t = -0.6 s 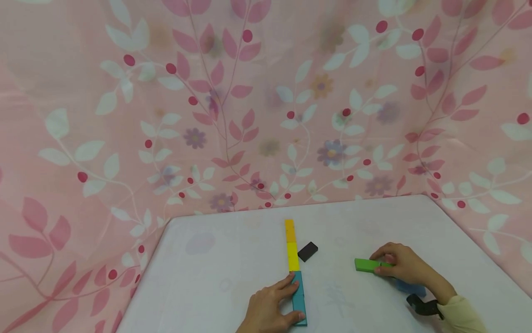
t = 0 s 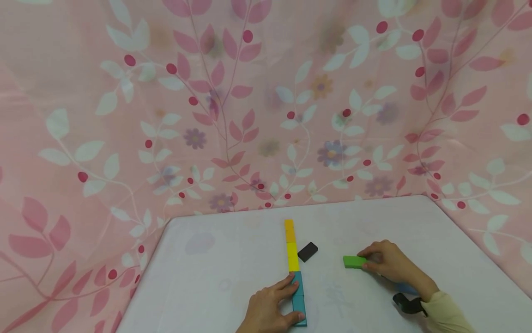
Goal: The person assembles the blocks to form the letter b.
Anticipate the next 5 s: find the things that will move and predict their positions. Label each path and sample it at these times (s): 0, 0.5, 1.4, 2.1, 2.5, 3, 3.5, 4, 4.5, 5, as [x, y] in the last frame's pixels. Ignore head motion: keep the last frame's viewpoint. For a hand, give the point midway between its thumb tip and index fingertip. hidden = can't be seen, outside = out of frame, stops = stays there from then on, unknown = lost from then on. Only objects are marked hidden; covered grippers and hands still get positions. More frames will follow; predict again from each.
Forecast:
green block: [356, 262] [341, 253] [331, 250] [329, 250] [325, 248] [325, 248] [325, 248] [325, 248] [330, 251] [330, 251]
right hand: [359, 265] [345, 259] [334, 257] [332, 256] [329, 250] [309, 250] [310, 250] [312, 251] [325, 252] [325, 254]

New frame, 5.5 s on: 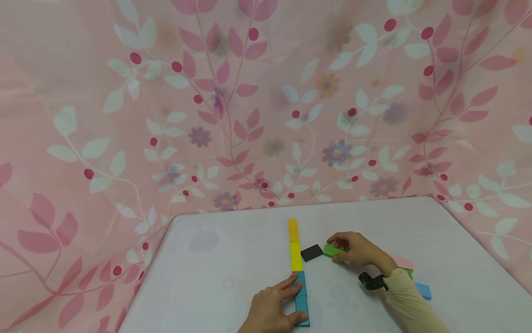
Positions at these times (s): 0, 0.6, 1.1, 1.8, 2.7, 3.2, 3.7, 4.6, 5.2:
green block: [409, 274] [409, 274] [409, 274] [390, 277] [381, 280] [379, 280] [366, 276] [353, 274] [353, 273]
pink block: [404, 263] [404, 263] [404, 263] [391, 263] [393, 276] stops
right hand: [329, 254] [336, 246] [389, 254] [387, 263] [383, 270] [374, 281] [359, 278] [348, 274] [349, 274]

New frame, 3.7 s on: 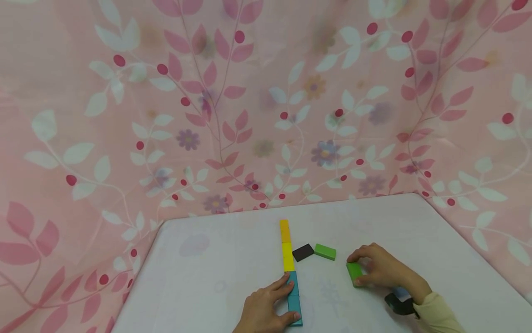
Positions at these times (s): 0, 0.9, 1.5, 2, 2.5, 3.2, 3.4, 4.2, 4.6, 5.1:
green block: [355, 273] [343, 272] stops
pink block: [378, 272] [378, 272] [378, 272] [378, 272] [378, 272] [378, 272] [380, 276] [376, 283] [370, 291] [357, 297]
right hand: [349, 275] [339, 272] [339, 272] [338, 270] [339, 270] [376, 268] [380, 276] [377, 286] [372, 296] [358, 304]

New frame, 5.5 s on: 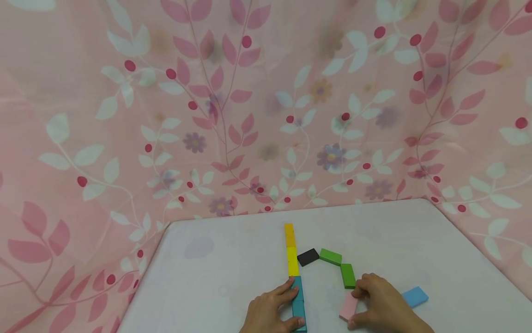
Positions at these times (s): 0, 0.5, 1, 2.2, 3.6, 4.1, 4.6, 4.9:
pink block: [348, 307] [338, 308] [332, 310] [319, 313] stops
right hand: [349, 315] [339, 308] [330, 308] [318, 313] [319, 315] [323, 308] [373, 280] [407, 293]

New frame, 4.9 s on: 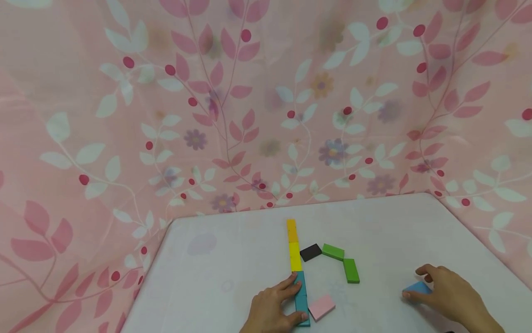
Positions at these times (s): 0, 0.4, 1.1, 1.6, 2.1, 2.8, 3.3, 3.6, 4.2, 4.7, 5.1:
light blue block: [416, 290] [412, 290] [380, 297] [369, 300] [355, 300] [344, 296] [341, 294] [340, 294] [341, 290] [336, 293] [336, 293]
right hand: [410, 288] [409, 297] [378, 304] [366, 307] [351, 307] [343, 303] [340, 301] [339, 300] [333, 296] [330, 310] [328, 308]

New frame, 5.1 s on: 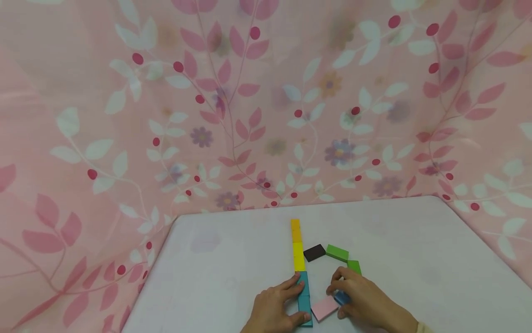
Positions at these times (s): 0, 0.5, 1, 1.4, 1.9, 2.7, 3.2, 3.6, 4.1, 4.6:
right hand: [332, 310] [332, 312] [331, 312] [331, 312] [330, 311] [358, 268] [356, 272] stops

